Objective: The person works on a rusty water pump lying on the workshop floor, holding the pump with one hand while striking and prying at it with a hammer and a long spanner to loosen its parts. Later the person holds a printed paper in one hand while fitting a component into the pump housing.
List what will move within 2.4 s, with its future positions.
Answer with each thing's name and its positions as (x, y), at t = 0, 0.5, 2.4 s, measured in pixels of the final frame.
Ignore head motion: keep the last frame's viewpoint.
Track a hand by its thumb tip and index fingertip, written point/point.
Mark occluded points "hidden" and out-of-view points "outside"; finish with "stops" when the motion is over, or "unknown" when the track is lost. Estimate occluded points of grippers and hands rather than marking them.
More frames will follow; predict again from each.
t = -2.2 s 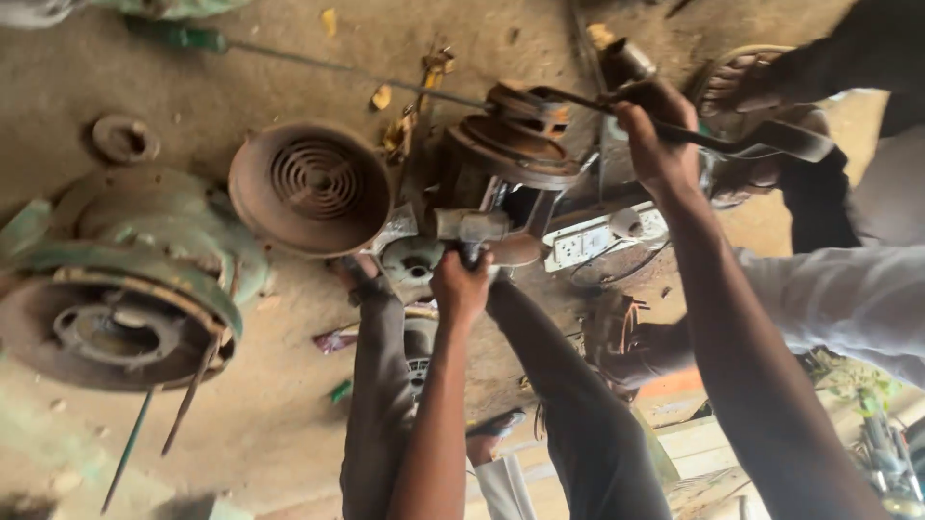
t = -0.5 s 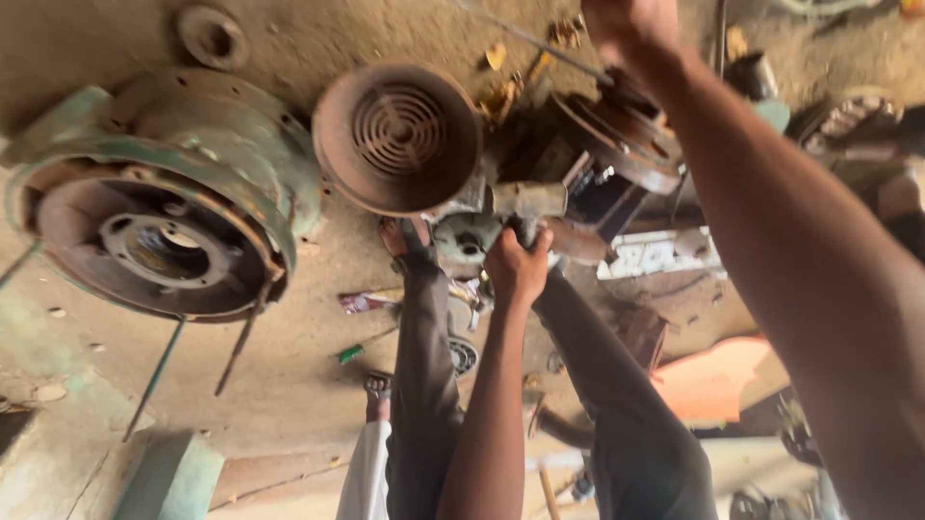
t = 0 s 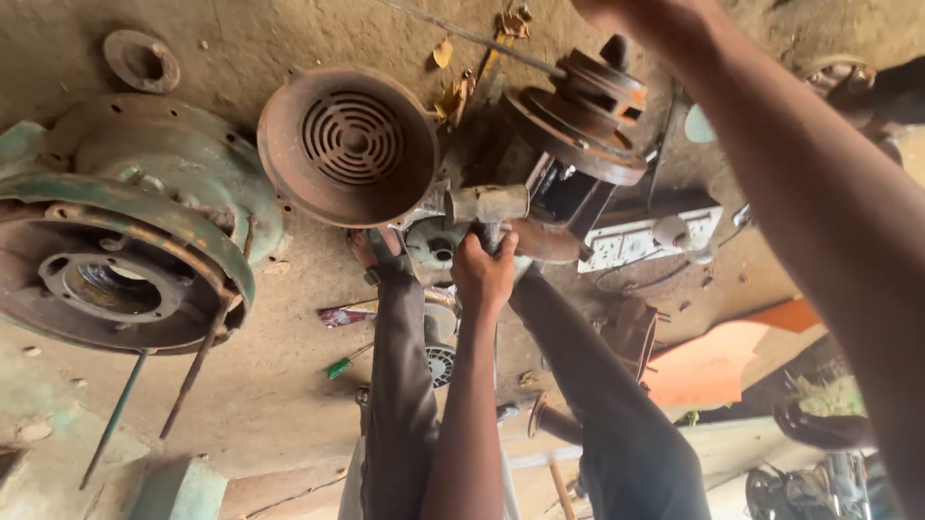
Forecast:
metal-handled sledge hammer: (488, 225) (496, 227) (410, 69)
long bent socket spanner: hidden (877, 49) (716, 98)
left hand: (515, 233)/(485, 231) (513, 240)/(496, 240) (427, 63)/(440, 43)

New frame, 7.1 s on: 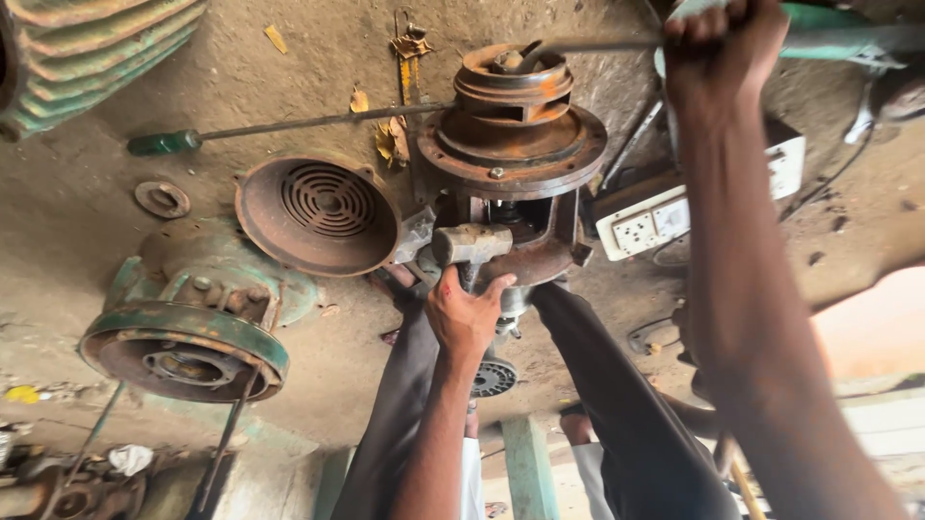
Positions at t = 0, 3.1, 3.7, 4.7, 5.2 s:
metal-handled sledge hammer: (470, 263) (473, 256) (492, 264) (326, 201) (338, 149)
long bent socket spanner: (679, 43) (684, 14) (719, 100) hidden hidden
left hand: (515, 274)/(474, 270) (517, 271)/(472, 271) (528, 267)/(495, 253) (305, 132)/(315, 138) (274, 58)/(279, 82)
right hand: outside/(752, 13) outside/(760, 2) (718, 26)/(688, 35) unknown

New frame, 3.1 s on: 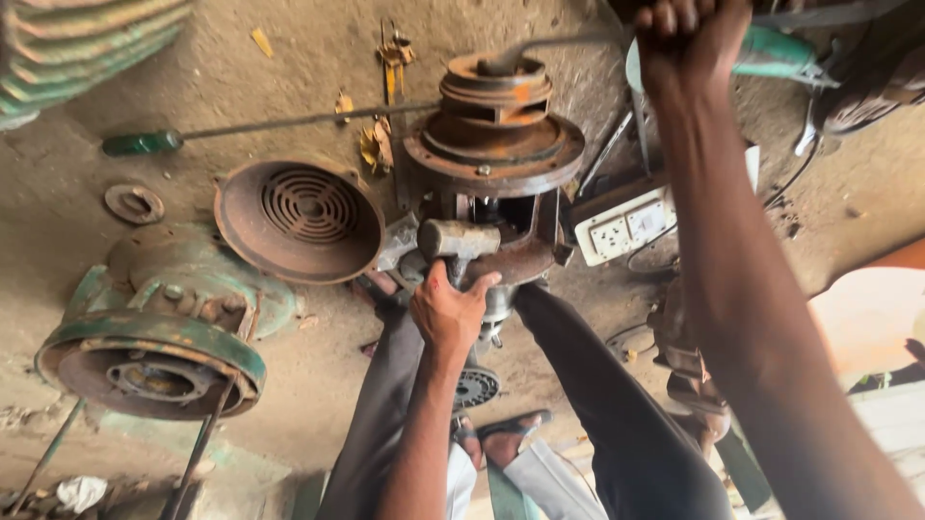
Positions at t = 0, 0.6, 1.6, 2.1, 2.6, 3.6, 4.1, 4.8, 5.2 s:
metal-handled sledge hammer: (457, 260) (475, 268) (309, 205) (322, 154) (370, 162) (465, 179) (458, 180) (518, 251) (598, 202)
long bent socket spanner: (650, 32) (685, 106) hidden hidden (734, 59) (605, 151) (629, 169) hidden hidden
left hand: (500, 273)/(455, 274) (510, 269)/(478, 256) (290, 135)/(299, 142) (259, 63)/(263, 86) unknown
right hand: outside/(716, 22) (682, 39)/(655, 47) unknown

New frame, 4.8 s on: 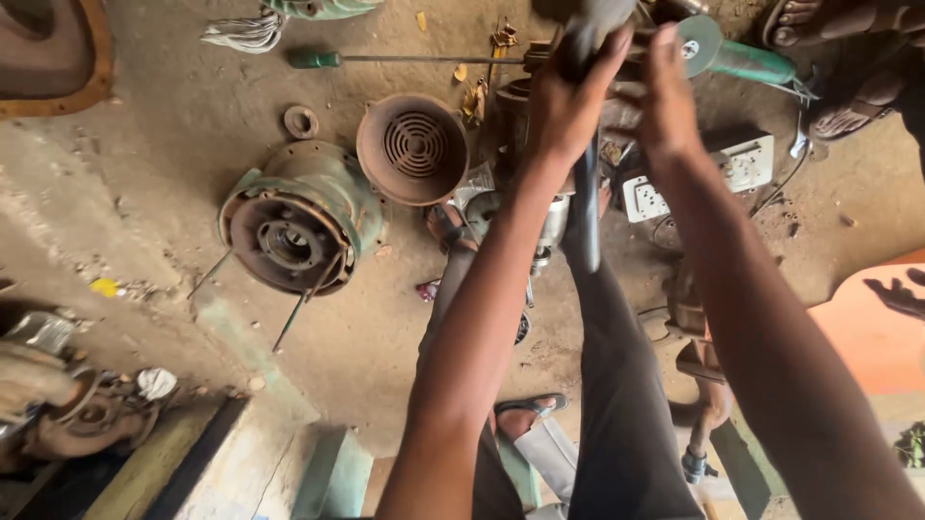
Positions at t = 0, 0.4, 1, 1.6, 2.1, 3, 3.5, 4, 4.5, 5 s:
metal-handled sledge hammer: (584, 94) (631, 66) (636, 78) (693, 180) (557, 131) (628, 183) (631, 169) (649, 133) (621, 174) (547, 175)
long bent socket spanner: hidden hidden (610, 53) (616, 51) (600, 54) (570, 14) (571, 45) (567, 41) (554, 29) (539, 36)
left hand: (621, 42)/(612, 40) outside/(668, 1) (664, 59)/(622, 50) (623, 46)/(610, 47) (617, 55)/(596, 63) (579, 23)/(553, 39) (586, 56)/(561, 70) (585, 68)/(562, 79) (588, 70)/(560, 81) (559, 62)/(540, 75)
right hand: (670, 22)/(646, 16) (659, 38)/(587, 71) (673, 42)/(611, 71) (673, 157)/(671, 169) (553, 140)/(556, 134) (601, 191)/(609, 180) (600, 170)/(612, 158) (623, 138)/(624, 136) (601, 188)/(604, 180) (535, 194)/(538, 185)

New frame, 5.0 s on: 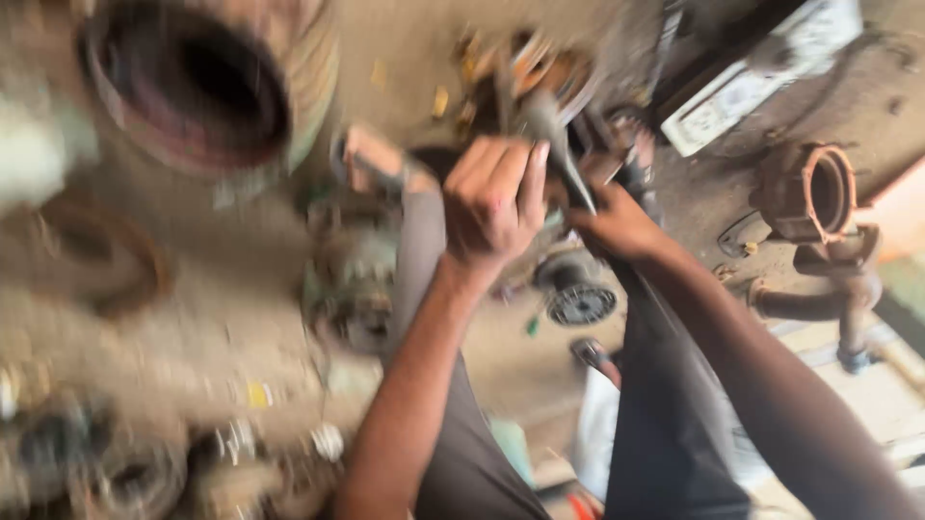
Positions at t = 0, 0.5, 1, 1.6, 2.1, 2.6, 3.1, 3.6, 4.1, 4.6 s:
metal-handled sledge hammer: (575, 185) (667, 118) (763, 138) (650, 106) (552, 20) (548, 23) (623, 106) (764, 101) (759, 117) (580, 192)
long bent socket spanner: (509, 127) (519, 128) (515, 126) (502, 127) (505, 134) (498, 114) (503, 96) (505, 110) (490, 102) (481, 121)
left hand: (543, 146)/(528, 164) (545, 156)/(530, 166) (522, 141)/(507, 162) (534, 151)/(516, 167) (574, 160)/(562, 162) (573, 128)/(561, 129) (506, 135)/(510, 119) (475, 141)/(500, 112) (480, 131)/(499, 112) (474, 156)/(459, 146)
right hand: (571, 213)/(569, 197) (636, 124)/(637, 116) (710, 145)/(724, 139) (619, 126)/(634, 110) (525, 39)/(525, 20) (535, 60)/(546, 58) (579, 145)/(595, 138) (686, 107)/(699, 114) (704, 117)/(716, 105) (561, 210)/(572, 173)

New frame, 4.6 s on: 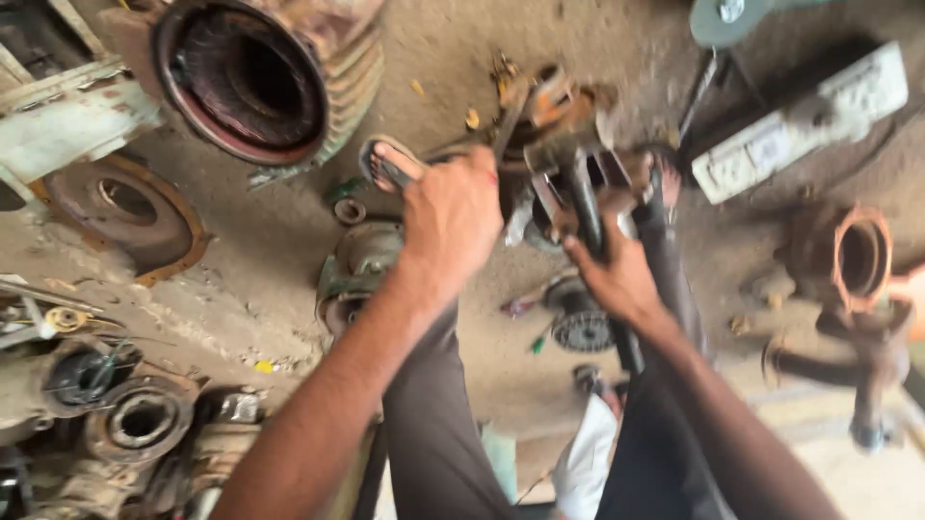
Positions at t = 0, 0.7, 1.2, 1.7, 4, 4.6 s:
metal-handled sledge hammer: (590, 224) (627, 172) (792, 171) (617, 260) (758, 195) (625, 209)
long bent socket spanner: (499, 144) (488, 152) (488, 150) (489, 146) (460, 165) (445, 174)
left hand: (488, 177)/(475, 165) (453, 201)/(450, 205) (469, 188)/(467, 193) (474, 183)/(473, 189) (439, 173)/(421, 120) (429, 169)/(405, 112)
right hand: (569, 239)/(586, 204) (606, 192)/(627, 162) (733, 169)/(752, 149) (608, 287)/(623, 261) (724, 203)/(733, 197) (617, 259)/(616, 249)

